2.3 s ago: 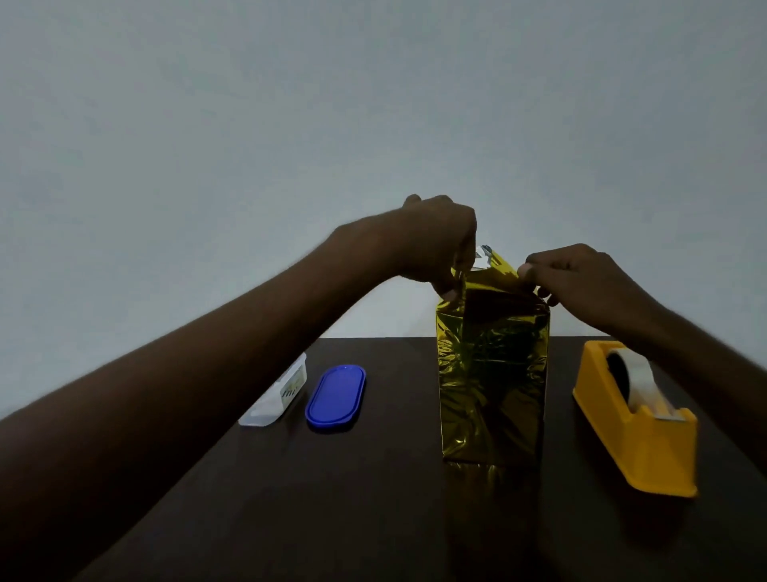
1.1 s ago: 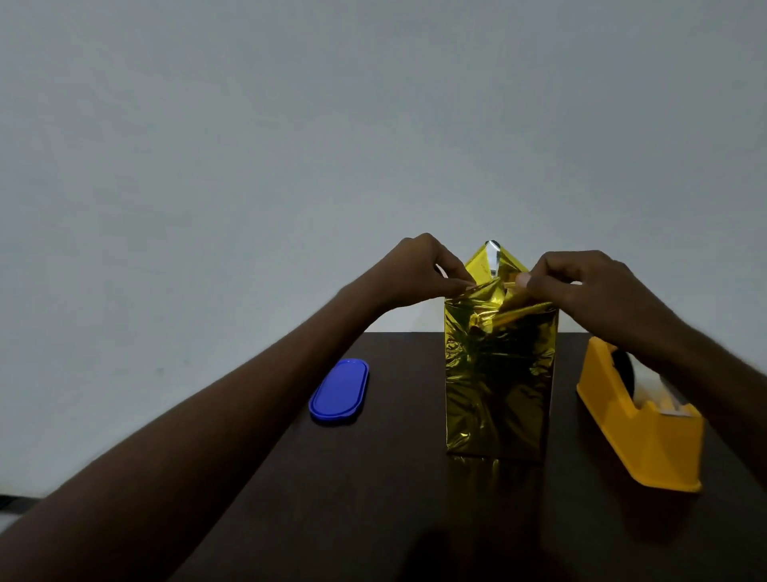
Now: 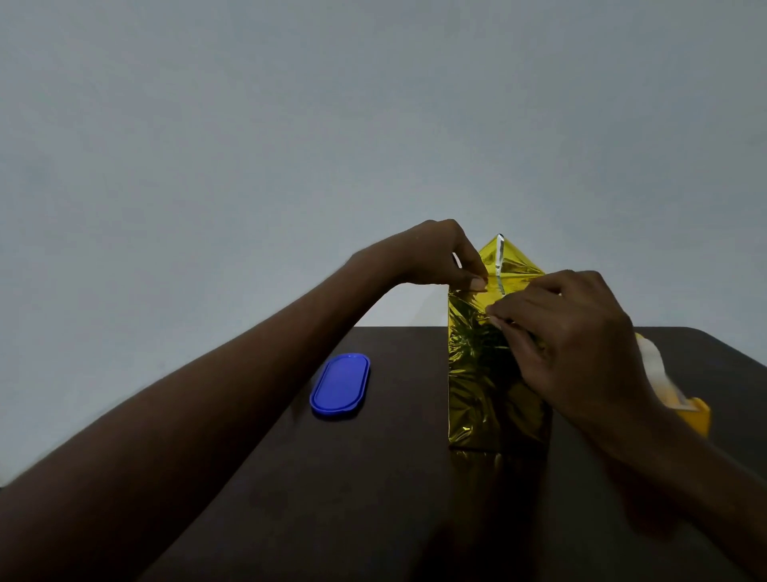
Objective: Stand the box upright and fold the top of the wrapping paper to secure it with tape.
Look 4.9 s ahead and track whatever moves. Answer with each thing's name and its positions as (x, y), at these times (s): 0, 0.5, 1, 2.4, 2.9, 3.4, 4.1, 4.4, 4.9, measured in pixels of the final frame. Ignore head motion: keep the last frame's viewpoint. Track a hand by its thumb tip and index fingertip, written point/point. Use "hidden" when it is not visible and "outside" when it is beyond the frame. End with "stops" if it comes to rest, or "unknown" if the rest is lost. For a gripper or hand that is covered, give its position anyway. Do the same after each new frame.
box wrapped in gold foil paper: (494, 356) (493, 357) (499, 361) (504, 367) stops
strip of clear tape: hidden hidden hidden (674, 396) (685, 421) (679, 433) (592, 261) (518, 250) (490, 280)
left hand: (480, 284)/(484, 276) (490, 288)/(493, 277) (489, 291)/(494, 275) (505, 293)/(503, 277) (503, 297)/(504, 279) (501, 296)/(499, 279) (487, 289)/(491, 276) stops
right hand: (505, 317)/(498, 309) (512, 328)/(497, 319) (545, 306)/(536, 289) (689, 385)/(688, 417) (691, 423)/(691, 429) (665, 437)/(678, 444) (594, 264)/(590, 273) (516, 251)/(529, 260) (477, 277)/(508, 278)

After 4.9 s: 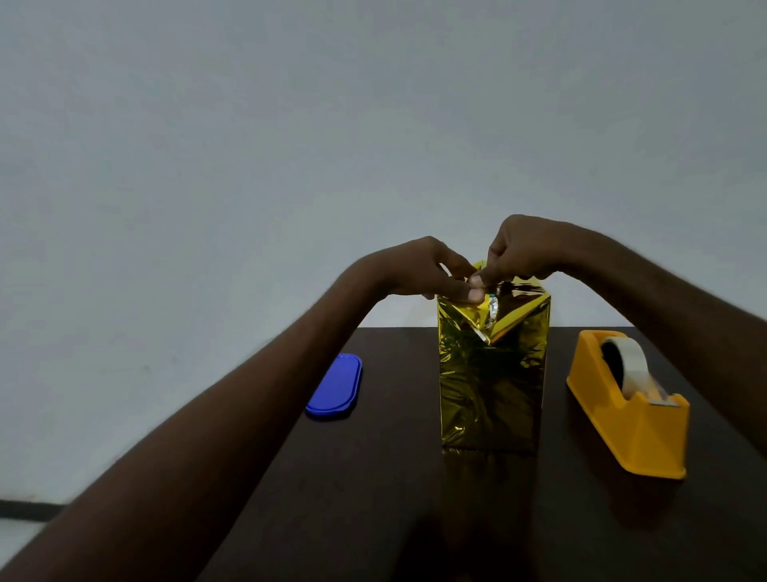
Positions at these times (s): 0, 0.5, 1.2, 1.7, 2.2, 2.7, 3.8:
left hand: (479, 292)/(483, 280) (475, 289)/(478, 277) (475, 290)/(478, 276) (476, 291)/(477, 276) (493, 260)/(479, 275) (482, 248)/(491, 229) (486, 243)/(487, 232)
right hand: (467, 280)/(496, 281) (495, 266)/(518, 265) (493, 280)/(487, 283) (499, 280)/(495, 282) (530, 305)/(517, 291) (528, 277)/(525, 290) (496, 262)/(499, 262)

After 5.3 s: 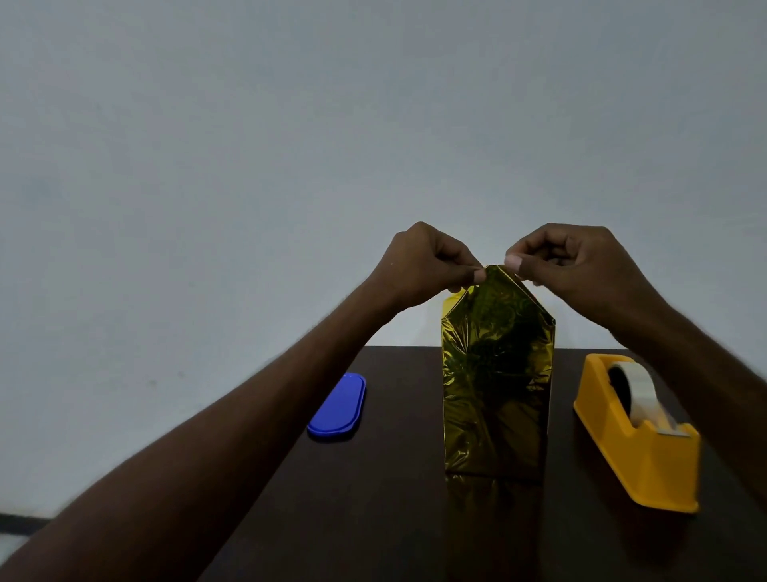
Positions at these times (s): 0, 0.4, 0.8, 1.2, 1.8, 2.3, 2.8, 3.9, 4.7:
box wrapped in gold foil paper: (497, 379) (498, 376) (496, 374) (494, 375) (496, 375) (498, 381) (500, 385) (500, 385) (503, 394)
left hand: (481, 272)/(476, 276) (482, 269)/(478, 271) (480, 267)/(478, 269) (468, 269)/(477, 276) (477, 280)/(476, 286) (477, 286)/(480, 290) (482, 299)/(486, 294) (480, 300)/(466, 286) (523, 343)/(506, 295)
right hand: (508, 259)/(510, 259) (525, 293)/(526, 298) (528, 292)/(526, 294) (527, 294)/(523, 292) (526, 296)/(526, 293) (529, 299)/(528, 300) (532, 304)/(523, 303) (534, 302)/(514, 298) (575, 304)/(554, 301)

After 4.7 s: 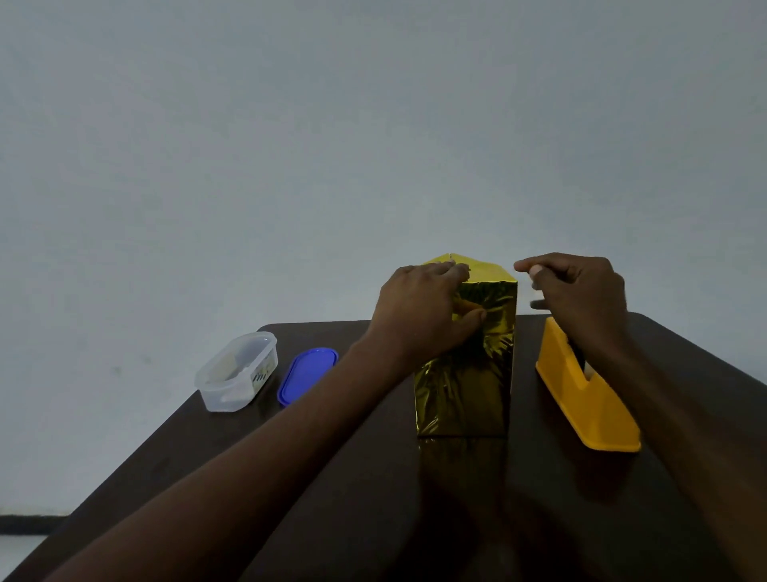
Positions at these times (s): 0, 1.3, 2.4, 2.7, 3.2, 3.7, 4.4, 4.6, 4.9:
strip of clear tape: hidden (632, 381) (627, 398) (629, 402) (618, 369) (515, 240) (483, 267) (487, 266) (475, 267)
right hand: (536, 264)/(516, 263) (642, 377)/(633, 403) (628, 398)/(625, 406) (624, 401)/(624, 411) (612, 369)/(601, 373) (511, 243)/(520, 255) (481, 264)/(508, 270) (487, 265)/(504, 272) (466, 268)/(478, 277)

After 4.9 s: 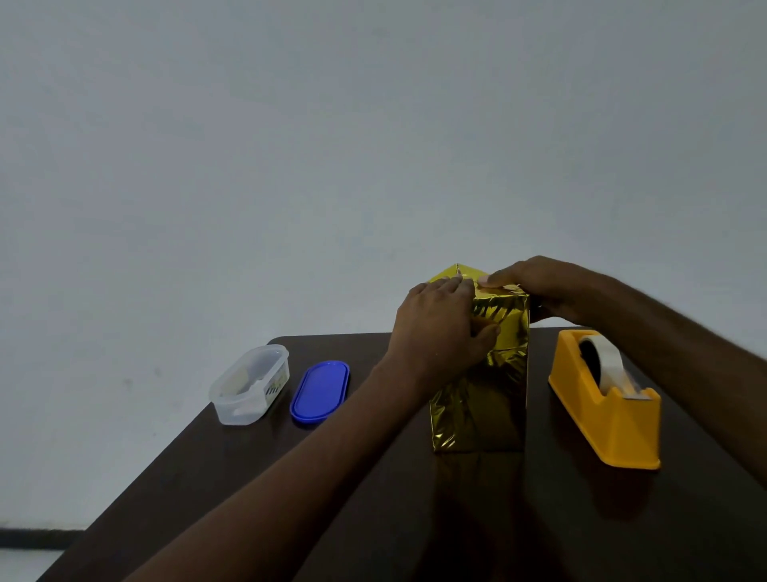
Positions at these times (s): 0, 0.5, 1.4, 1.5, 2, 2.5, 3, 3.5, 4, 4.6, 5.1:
strip of clear tape: hidden hidden hidden hidden (616, 371) (631, 412) (628, 414) (626, 421) (532, 250) (439, 263) (443, 278)
left hand: (498, 321)/(471, 282) (497, 323)/(468, 288) (497, 322)/(471, 280) (496, 321)/(470, 283) (492, 322)/(466, 285) (494, 325)/(467, 284) (490, 324)/(465, 281) (493, 326)/(465, 284) (494, 328)/(469, 280) (500, 346)/(465, 277) (495, 348)/(464, 276)
right hand: (477, 284)/(488, 293) (486, 278)/(493, 297) (614, 369)/(641, 366) (627, 380)/(647, 378) (620, 368)/(625, 367) (635, 404)/(632, 417) (629, 410)/(625, 421) (622, 419)/(618, 432) (532, 248)/(532, 258) (432, 264)/(449, 259) (432, 280)/(444, 269)

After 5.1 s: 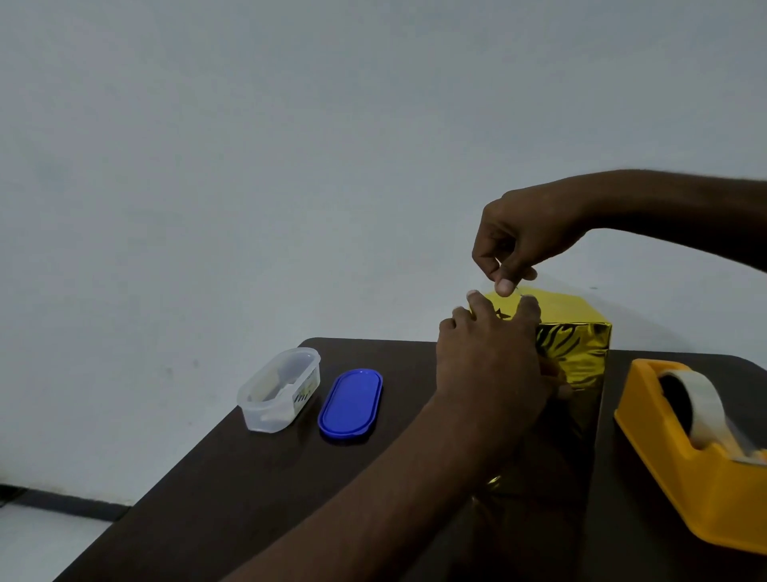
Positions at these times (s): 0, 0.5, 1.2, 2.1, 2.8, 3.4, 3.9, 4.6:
strip of clear tape: (503, 292) (502, 309) (509, 306) (494, 304) (511, 301) (506, 301) hidden hidden
left hand: (567, 383)/(529, 291) (567, 384)/(529, 296) (581, 398)/(548, 291) (582, 389)/(550, 291) (583, 387)/(540, 280) (581, 384)/(547, 293) (530, 276)/(500, 248) (495, 288)/(486, 275)
right hand: (489, 293)/(505, 280) (492, 313)/(499, 285) (505, 306)/(502, 280) (491, 309)/(483, 299) (513, 297)/(504, 295) (501, 301)/(500, 298) (552, 291)/(554, 288) (570, 298)/(550, 314)

